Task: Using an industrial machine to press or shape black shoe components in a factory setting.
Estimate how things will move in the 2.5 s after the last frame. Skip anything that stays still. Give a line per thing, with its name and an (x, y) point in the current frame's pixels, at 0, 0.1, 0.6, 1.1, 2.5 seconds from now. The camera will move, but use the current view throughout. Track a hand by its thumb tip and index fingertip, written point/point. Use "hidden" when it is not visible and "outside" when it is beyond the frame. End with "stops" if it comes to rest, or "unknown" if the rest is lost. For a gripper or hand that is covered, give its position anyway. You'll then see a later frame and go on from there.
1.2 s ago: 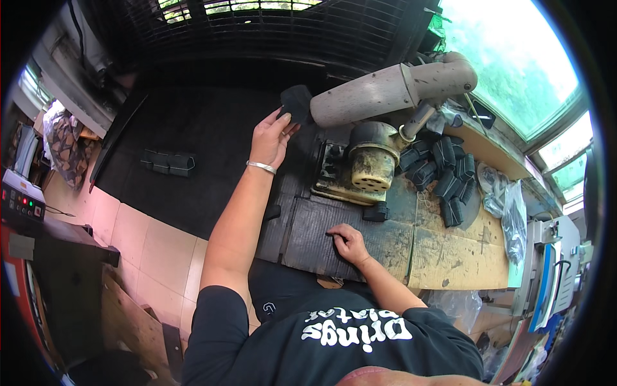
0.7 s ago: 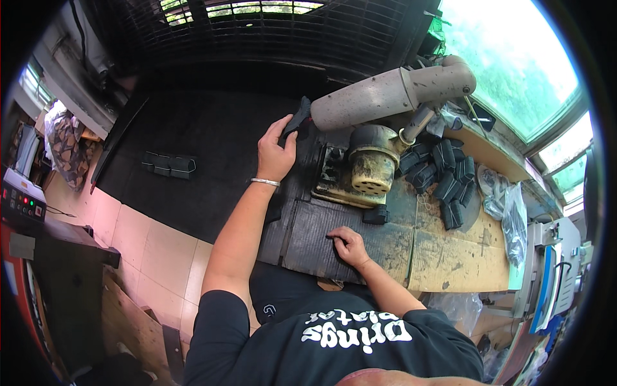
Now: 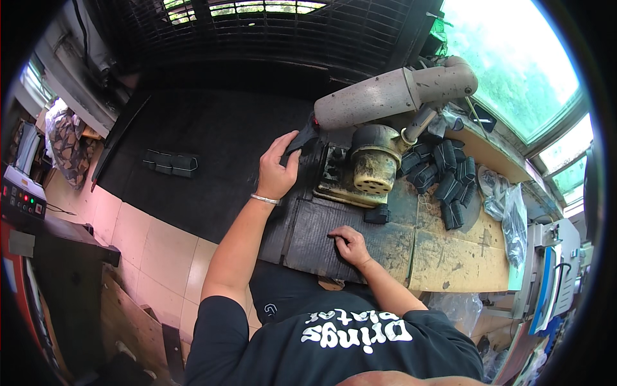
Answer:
black shoe component: (303, 136) (304, 138) (299, 142) (326, 218) (329, 228)
left hand: (296, 152)/(296, 134) (296, 155)/(295, 136) (292, 158)/(291, 139) (313, 228)/(322, 209) (324, 244)/(320, 221)
right hand: (340, 239)/(333, 235) (339, 240)/(333, 235) (339, 238)/(333, 234) (351, 233)/(352, 210) (331, 243)/(343, 217)

